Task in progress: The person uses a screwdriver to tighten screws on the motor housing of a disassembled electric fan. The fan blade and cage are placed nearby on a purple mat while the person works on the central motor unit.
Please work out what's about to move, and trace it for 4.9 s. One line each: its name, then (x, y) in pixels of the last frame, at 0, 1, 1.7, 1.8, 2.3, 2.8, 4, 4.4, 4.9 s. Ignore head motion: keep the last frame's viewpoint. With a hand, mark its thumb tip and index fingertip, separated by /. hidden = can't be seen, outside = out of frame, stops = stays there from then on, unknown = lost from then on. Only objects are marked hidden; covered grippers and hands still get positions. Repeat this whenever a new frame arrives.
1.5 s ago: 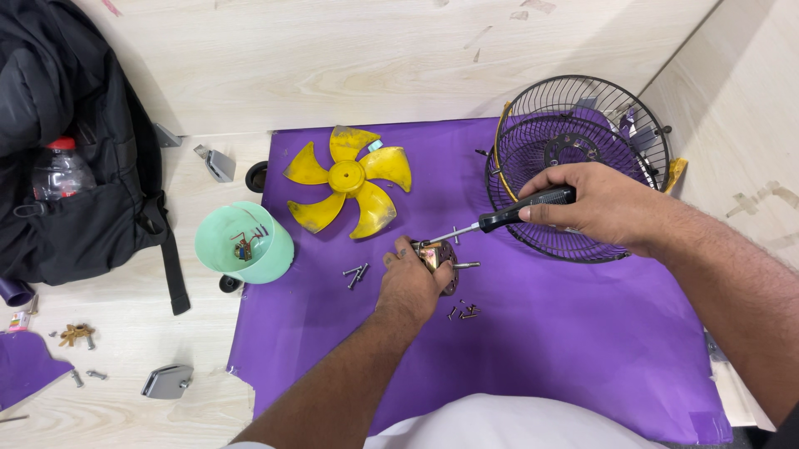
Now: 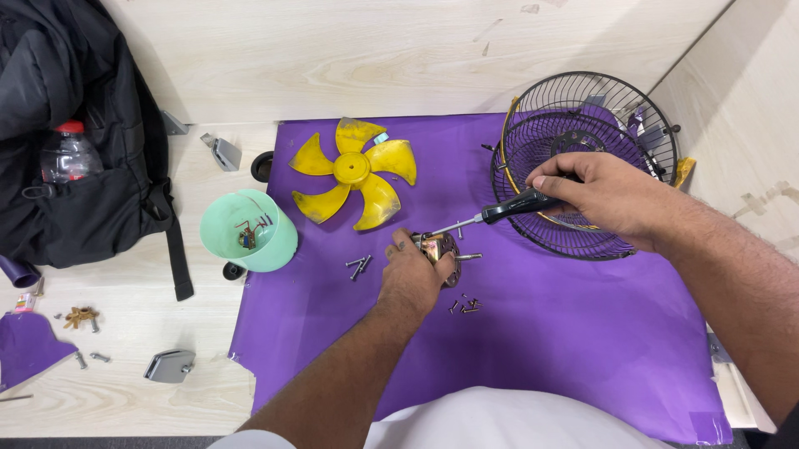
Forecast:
left hand: (449, 260)/(404, 239) (443, 258)/(412, 232) (446, 257)/(415, 232) stops
right hand: (529, 180)/(528, 193) (524, 184)/(524, 187) (524, 192)/(525, 193) (525, 172)/(519, 188) (527, 185)/(524, 178) (549, 162)/(534, 133) (518, 187)/(521, 175) (532, 171)/(524, 193) (528, 155)/(528, 190)

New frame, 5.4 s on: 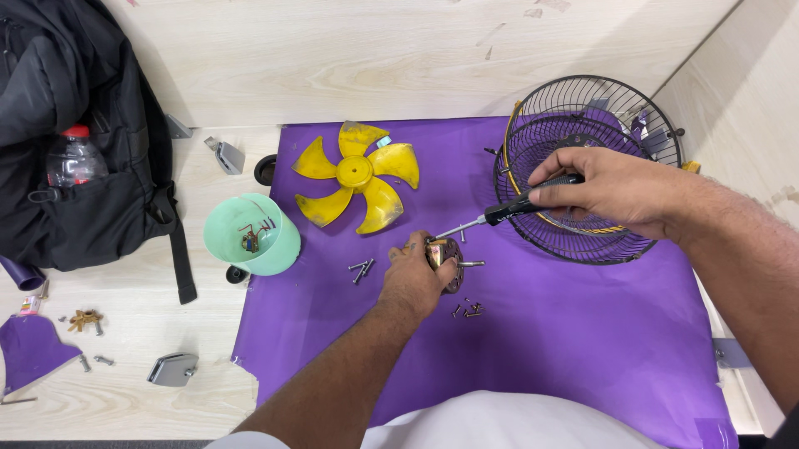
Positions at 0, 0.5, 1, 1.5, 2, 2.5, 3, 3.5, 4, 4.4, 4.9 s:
right hand: (532, 197)/(535, 196) (536, 175)/(529, 181) (540, 167)/(538, 187) (543, 176)/(540, 192) (545, 181)/(539, 182) (526, 187)/(533, 204) (525, 192)/(530, 190) (529, 176)/(530, 198) (517, 201)/(518, 191) (515, 179)/(522, 193) (526, 182)/(528, 187)

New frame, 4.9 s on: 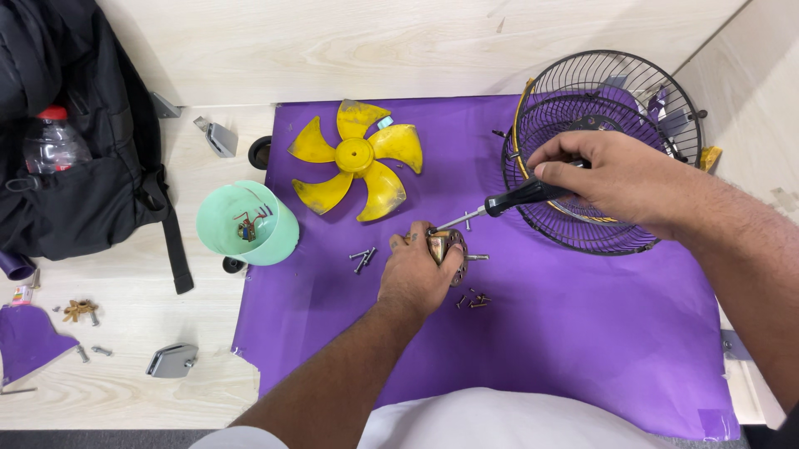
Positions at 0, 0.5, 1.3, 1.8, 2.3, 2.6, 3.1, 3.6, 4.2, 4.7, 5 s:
right hand: (536, 172)/(537, 176) (526, 183)/(537, 183) (543, 170)/(543, 183) (536, 162)/(548, 184) (543, 178)/(550, 192) (544, 193)/(552, 192) (540, 205)/(542, 194) (543, 174)/(557, 216) (540, 186)/(543, 182) (549, 153)/(561, 209) (541, 174)/(565, 206)

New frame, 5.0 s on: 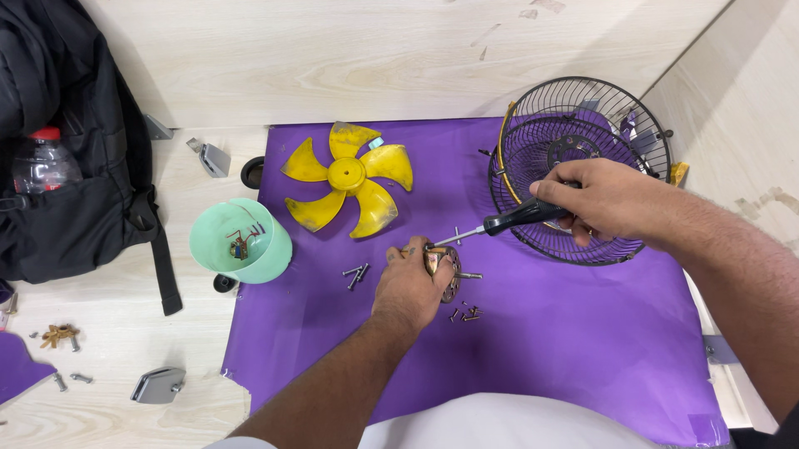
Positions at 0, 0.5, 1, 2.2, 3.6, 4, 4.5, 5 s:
right hand: (529, 187)/(552, 218) (531, 186)/(528, 193) (537, 175)/(542, 218) (544, 166)/(537, 205) (523, 207)/(521, 203) (523, 218)/(507, 176) (535, 223)/(535, 211) (538, 204)/(535, 216)

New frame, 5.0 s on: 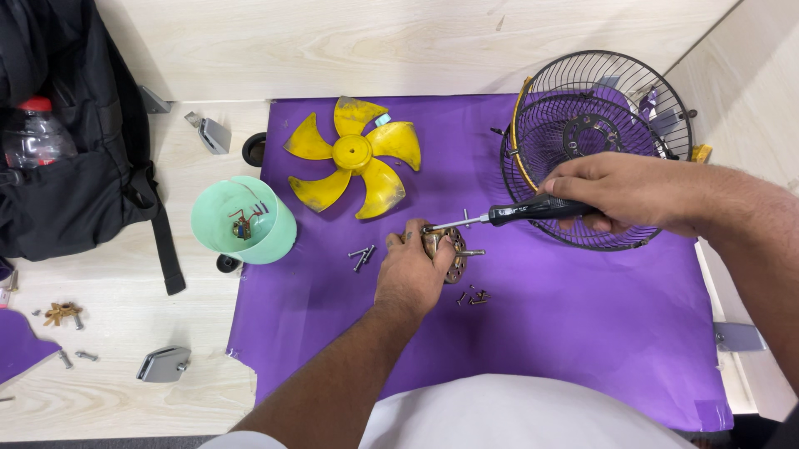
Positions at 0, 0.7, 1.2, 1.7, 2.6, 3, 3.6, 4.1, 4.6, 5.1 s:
right hand: (549, 187)/(546, 200) (536, 205)/(537, 189) (548, 170)/(547, 197) (551, 167)/(555, 209) (533, 172)/(553, 209) (539, 193)/(548, 190) (547, 176)/(550, 191) (538, 152)/(537, 190) (543, 170)/(554, 198) (536, 196)/(540, 196)

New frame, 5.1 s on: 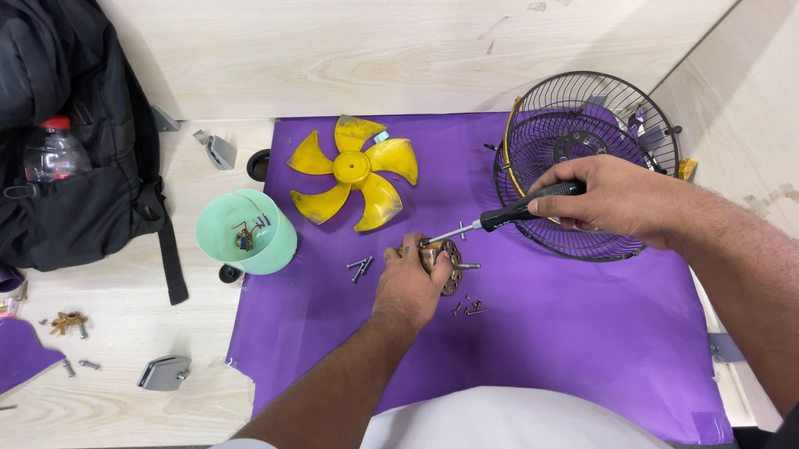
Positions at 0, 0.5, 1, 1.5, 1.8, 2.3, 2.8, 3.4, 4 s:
black-handled screwdriver: (502, 216) (504, 216) (529, 216) (532, 214) (530, 211) (535, 203) (542, 199) (535, 205) (532, 204)
metal fan motor: (441, 266) (444, 269) (465, 267) (467, 266) (468, 264) (473, 253) (474, 255) (464, 252) (464, 252)
left hand: (445, 257)/(417, 239) (447, 257)/(421, 241) (468, 256)/(439, 242) (472, 255)/(441, 242) (472, 253)/(443, 243) (477, 239)/(448, 227) (482, 242)/(453, 228) (472, 240)/(445, 232) (468, 241)/(440, 227)
right hand: (527, 210)/(532, 210) (529, 203)/(533, 202) (557, 193)/(554, 198) (571, 179)/(560, 193) (564, 177)/(553, 188) (571, 173)/(565, 186) (578, 169)/(570, 183) (564, 200)/(559, 194) (561, 191)/(555, 191)

